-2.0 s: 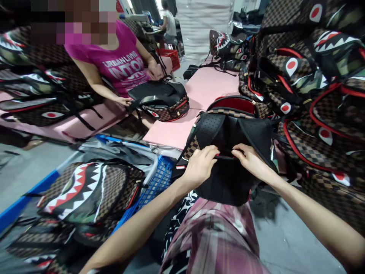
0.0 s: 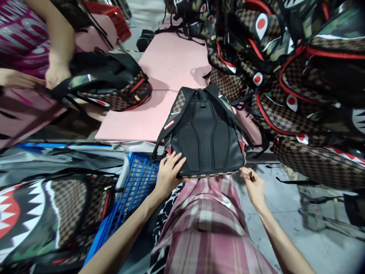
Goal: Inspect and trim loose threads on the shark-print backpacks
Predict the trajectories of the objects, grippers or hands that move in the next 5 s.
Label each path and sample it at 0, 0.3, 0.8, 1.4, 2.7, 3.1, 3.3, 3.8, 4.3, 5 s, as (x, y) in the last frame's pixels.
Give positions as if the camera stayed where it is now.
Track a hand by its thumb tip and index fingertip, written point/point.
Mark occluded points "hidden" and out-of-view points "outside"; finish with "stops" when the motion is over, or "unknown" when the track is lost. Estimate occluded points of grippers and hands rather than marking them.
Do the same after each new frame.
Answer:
checkered shark-print backpack with black back panel: (205, 134) (209, 132) (211, 134) (214, 136) (216, 130) (217, 130) (218, 129) (211, 134) (211, 136) (201, 149)
small thread snips: (252, 177) (265, 171) (259, 170) (255, 168) (241, 168) (212, 178) (212, 179) (261, 169) (251, 159) (251, 162)
left hand: (186, 174)/(186, 160) (192, 173)/(191, 157) (248, 157)/(247, 158) (251, 160)/(247, 162) (195, 170)/(194, 154) (202, 171)/(200, 158) (208, 171)/(207, 159) (191, 176)/(191, 164) (187, 147)/(188, 145) (195, 183)/(193, 188)
right hand: (242, 174)/(238, 174) (255, 166)/(252, 163) (256, 169)/(255, 167) (256, 169)/(254, 166) (233, 170)/(237, 160) (211, 174)/(211, 170) (212, 173)/(209, 174) (255, 166)/(252, 167) (245, 155)/(248, 152) (242, 160)/(246, 156)

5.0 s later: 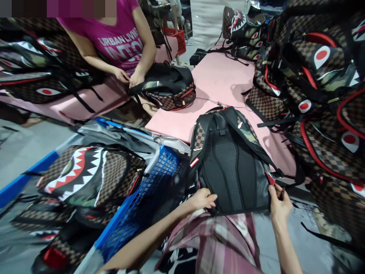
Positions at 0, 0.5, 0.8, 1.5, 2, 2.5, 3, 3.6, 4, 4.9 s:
checkered shark-print backpack with black back panel: (229, 162) (231, 159) (229, 158) (225, 155) stops
small thread snips: (282, 194) (281, 194) (242, 177) (205, 162) (208, 158) (206, 162) (206, 161) (204, 150) (209, 153) (207, 155)
left hand: (217, 194)/(214, 198) (192, 165)/(200, 155) (191, 166)/(199, 167) (194, 162)/(197, 159) (200, 164)/(200, 158) (198, 161)/(201, 165) (192, 164)/(193, 165) (198, 155)/(199, 148) (198, 155)/(200, 148) (199, 153)/(202, 150)
right hand: (273, 188)/(276, 185) (273, 188)/(278, 185) (239, 178)/(244, 171) (208, 161)/(207, 159) (211, 161)/(211, 157) (208, 162)/(209, 159) (209, 162)/(209, 159) (208, 152)/(208, 149) (212, 155)/(212, 152) (211, 156)/(211, 152)

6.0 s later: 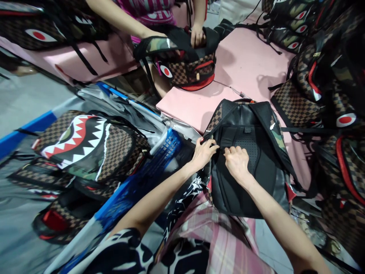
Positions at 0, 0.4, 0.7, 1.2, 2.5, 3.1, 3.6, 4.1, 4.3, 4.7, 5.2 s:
small thread snips: (224, 155) (223, 153) (228, 153) (224, 153) (223, 154) (227, 152) (222, 151) hidden hidden hidden (315, 169)
left hand: (214, 151)/(219, 147) (218, 148)/(219, 150) (219, 148)/(218, 151) (215, 149)/(216, 152) (214, 150)/(215, 152) (217, 150)/(218, 151) (213, 152)/(214, 154) unknown
right hand: (227, 153)/(227, 152) (227, 153)/(226, 153) (230, 156)/(231, 152) (227, 154)/(226, 151) (227, 154)/(226, 156) (231, 153)/(230, 151) (226, 153)/(225, 152) (226, 153)/(224, 155) (226, 153)/(226, 155) (227, 165)/(226, 167) (297, 167)/(304, 161)

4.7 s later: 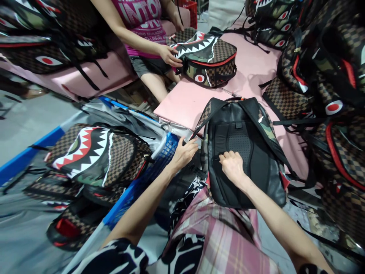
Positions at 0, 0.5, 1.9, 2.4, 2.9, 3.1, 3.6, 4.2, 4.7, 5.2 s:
checkered shark-print backpack with black back panel: (242, 152) (243, 158) (245, 161) (274, 162) (257, 153) (257, 156) (281, 158) (285, 157) (284, 157) (281, 155)
small thread snips: hidden (306, 156) (294, 184) (304, 193) (316, 204) (321, 209) (295, 227) (275, 204) (274, 202) (276, 207)
left hand: (196, 150)/(200, 151) (199, 164)/(197, 159) (209, 167)/(212, 172) (217, 137)/(226, 140) (211, 154)/(208, 148) (218, 182)/(215, 166) (257, 181)/(249, 181) (270, 185)/(262, 187) stops
right hand: (223, 160)/(223, 162) (289, 156)/(296, 150) (287, 177)/(281, 177) unknown

